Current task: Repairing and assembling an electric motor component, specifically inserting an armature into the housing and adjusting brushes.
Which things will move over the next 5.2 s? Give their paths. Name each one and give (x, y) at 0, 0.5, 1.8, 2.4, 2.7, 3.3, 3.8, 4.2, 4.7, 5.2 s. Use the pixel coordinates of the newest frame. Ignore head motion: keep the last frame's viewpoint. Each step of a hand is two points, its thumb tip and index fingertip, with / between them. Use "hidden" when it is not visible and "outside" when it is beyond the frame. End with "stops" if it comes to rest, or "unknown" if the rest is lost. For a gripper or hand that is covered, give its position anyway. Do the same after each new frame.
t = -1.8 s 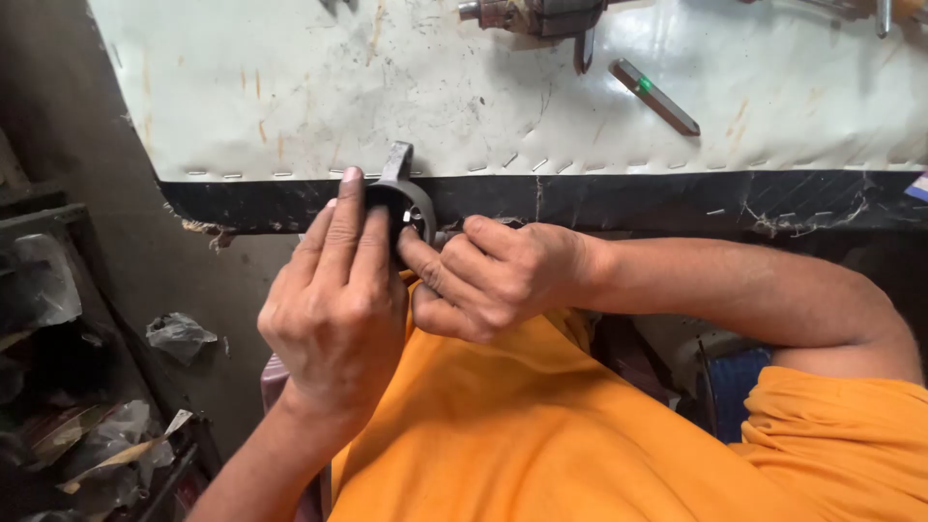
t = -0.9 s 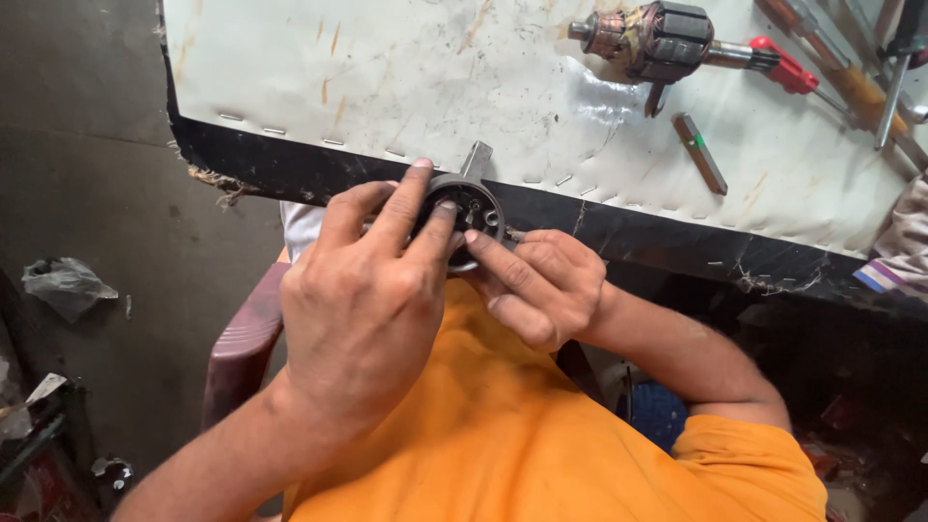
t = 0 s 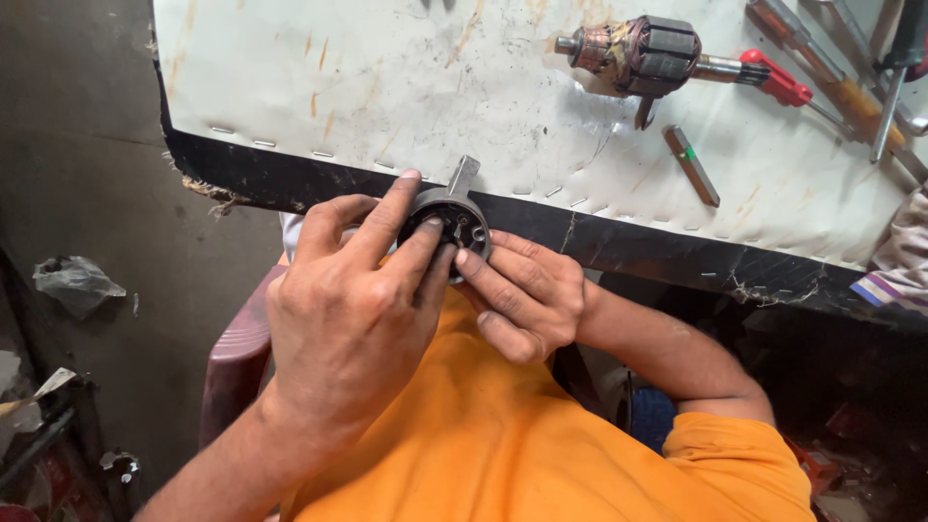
left hand: (440, 253)/(431, 222) (423, 252)/(423, 218) (408, 255)/(404, 230) (407, 248)/(402, 251) (406, 247)/(406, 239) (400, 265)/(393, 264) (426, 235)/(389, 226) (419, 239)/(400, 240) (418, 257)/(412, 240) (411, 282)/(417, 221)
right hand: (458, 274)/(496, 305) (455, 287)/(495, 284) (458, 260)/(476, 280) (457, 270)/(470, 275) (453, 267)/(445, 252) (463, 273)/(452, 264) stops

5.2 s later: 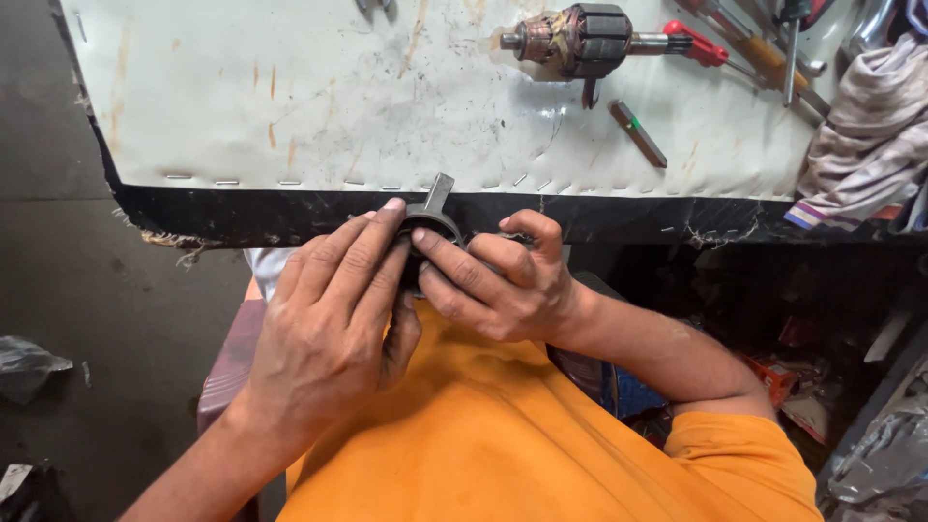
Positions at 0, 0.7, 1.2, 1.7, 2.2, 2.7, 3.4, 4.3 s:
gray metal motor end housing: (428, 232) (421, 241) (416, 243) (419, 241) (420, 245) (416, 242) (410, 244) (416, 240)
left hand: (399, 292)/(396, 230) (391, 261)/(393, 241) (388, 253)/(371, 247) (384, 263)/(387, 228) (388, 252)/(390, 236) (389, 247)/(380, 237) (397, 248)/(359, 257) (386, 249)/(383, 244)

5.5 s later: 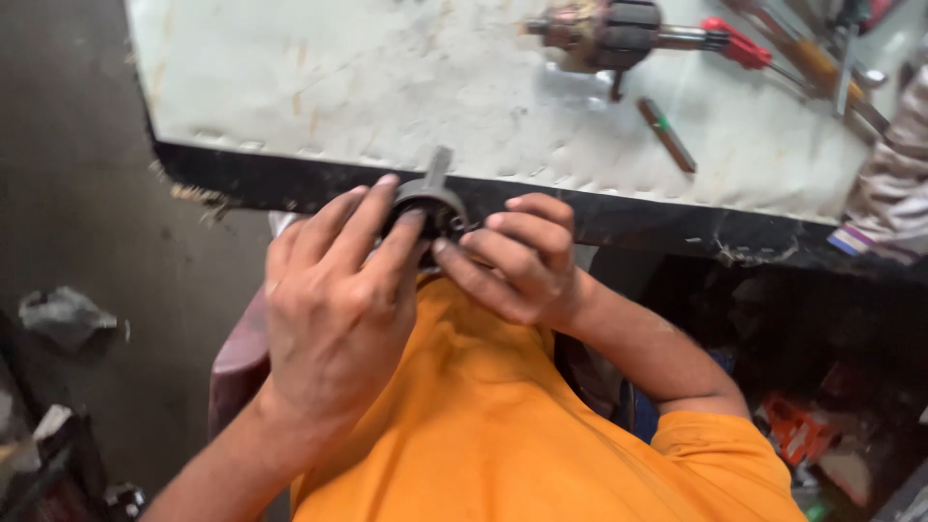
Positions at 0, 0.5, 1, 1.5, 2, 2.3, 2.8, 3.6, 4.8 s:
gray metal motor end housing: (431, 215) (425, 219) (423, 223) (426, 236) (431, 252) (432, 245) (428, 231) (432, 217) (446, 198)
copper-wound motor armature: (615, 32) (615, 32) (615, 32) (615, 32) (612, 53) (626, 53) (478, 263) (459, 254) (438, 244)
left hand: (406, 252)/(411, 210) (413, 245)/(408, 211) (398, 255)/(405, 211) (414, 267)/(409, 227) (422, 278)/(416, 242) (423, 269)/(418, 237) (416, 267)/(420, 222) (416, 246)/(416, 210) (426, 234)/(426, 206)
right hand: (448, 247)/(437, 248) (443, 251)/(441, 246) (440, 248)/(457, 247) (583, 230)/(663, 161) (606, 104)/(612, 12) (596, 99)/(622, 8) (511, 287)/(494, 246) (474, 293)/(468, 223) (440, 304)/(447, 226)

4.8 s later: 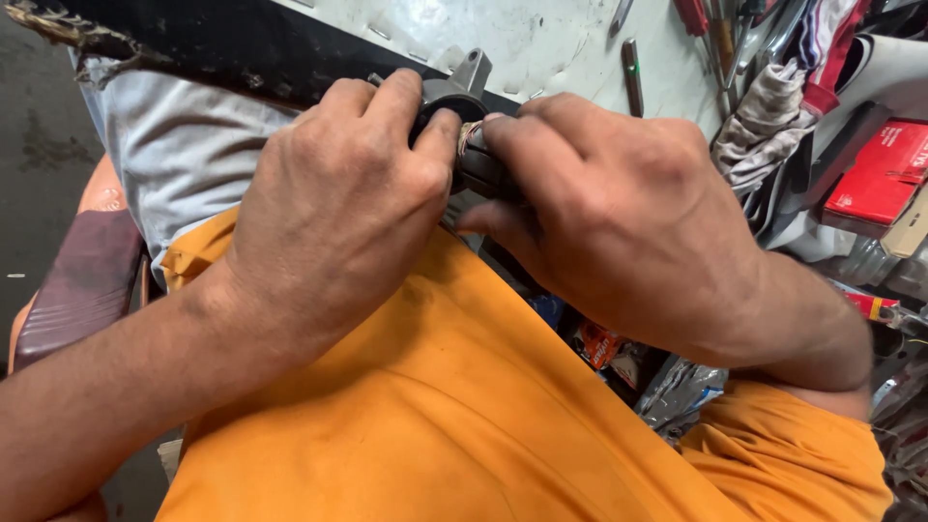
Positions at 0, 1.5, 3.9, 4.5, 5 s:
gray metal motor end housing: (452, 110) (423, 134) (481, 175) (492, 147) (507, 146)
copper-wound motor armature: (489, 160) (432, 156) (484, 220) (445, 183) (460, 189)
small red-handled screwdriver: (696, 23) (696, 23) hidden (561, 245) (548, 232)
left hand: (418, 154)/(424, 117) (405, 215)/(408, 202) (484, 208)/(455, 149) (489, 240)/(463, 95) (500, 252)/(481, 111)
right hand: (466, 238)/(494, 138) (458, 223)/(474, 145) unknown

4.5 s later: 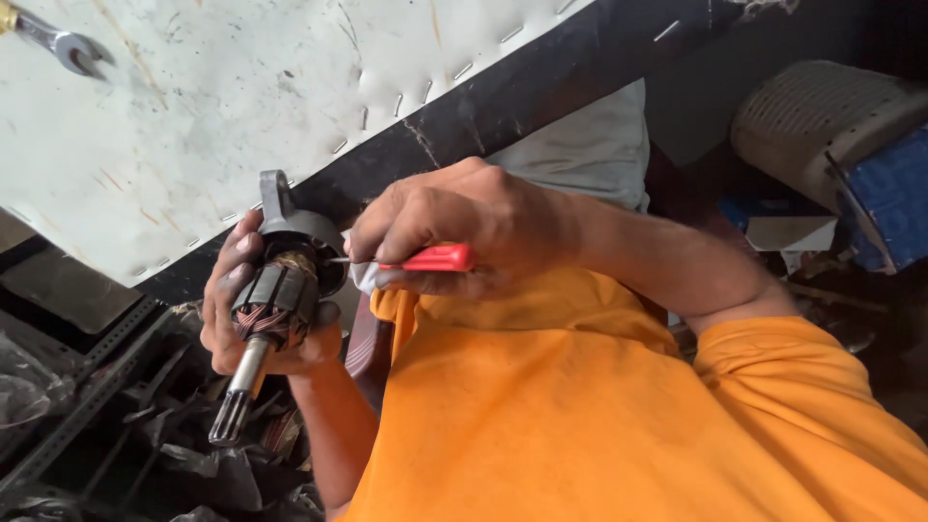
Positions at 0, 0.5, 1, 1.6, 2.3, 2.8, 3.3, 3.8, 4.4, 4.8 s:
gray metal motor end housing: (304, 242) (309, 234) (300, 236) (298, 235) (283, 274) (253, 242) (227, 277) (241, 289) (131, 220) (128, 224)
copper-wound motor armature: (276, 304) (287, 299) (278, 302) (272, 300) (260, 324) (206, 259) (198, 299) (244, 324) (111, 252) (104, 275)
small red-handled screwdriver: (413, 260) (416, 242) (405, 228) (381, 204) (427, 310) (401, 259) (324, 410) (297, 407) (24, 265) outside
left hand: (330, 311)/(239, 259) (335, 320)/(245, 262) (338, 319)/(235, 278) (332, 318)/(241, 254) (295, 310)/(231, 265) (256, 276)/(189, 243) (228, 301)/(152, 261) (269, 312)/(190, 270) (167, 258)/(69, 203) (153, 282)/(60, 199)
right hand: (396, 294)/(396, 256) (381, 278)/(385, 251) (376, 270)/(382, 240) (350, 257)/(360, 220) (400, 314)/(400, 287) (419, 298)/(412, 211) (328, 359)/(316, 341) (298, 369)/(242, 273) outside/(139, 157) (62, 301)/(105, 227)

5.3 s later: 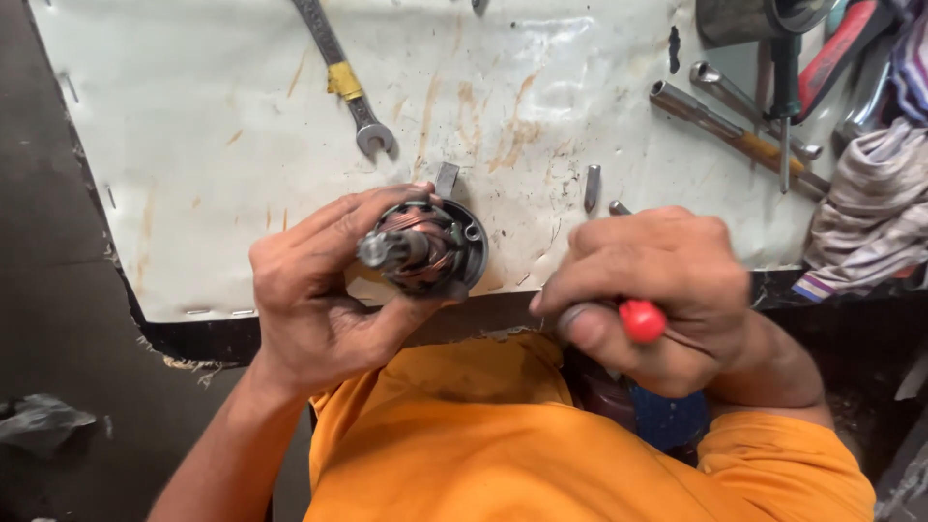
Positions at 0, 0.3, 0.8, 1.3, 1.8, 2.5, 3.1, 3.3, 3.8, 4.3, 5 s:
gray metal motor end housing: (455, 241) (437, 261) (403, 268) (393, 265) (377, 272) (380, 262) (426, 262) (436, 267) (451, 268) (414, 265) (423, 281)
copper-wound motor armature: (415, 246) (408, 251) (399, 259) (395, 252) (392, 247) (387, 242) (295, 195) (309, 165) (387, 186) (381, 169) (381, 169)
small red-handled screwdriver: (635, 318) (592, 312) (502, 305) (509, 246) (488, 245) (492, 240) (488, 252) (510, 257) (581, 192) (611, 149) (611, 149)
left hand: (447, 277)/(415, 186) (430, 281)/(406, 202) (433, 296)/(398, 217) (427, 289)/(386, 218) (433, 285)/(390, 219) (424, 282)/(381, 222) (261, 200)/(319, 194) (332, 196)/(316, 168) (362, 227)/(325, 192) (399, 280)/(409, 247) (395, 294)/(382, 267)
right hand: (602, 314)/(568, 299) (618, 361)/(568, 292) (483, 303)/(459, 271) (460, 272)/(465, 252) (424, 285)/(422, 239) (449, 269)/(444, 241) (470, 271)/(471, 263) (482, 276)/(485, 264) (588, 202)/(604, 164) (518, 246)/(532, 219) (459, 329)/(464, 286)

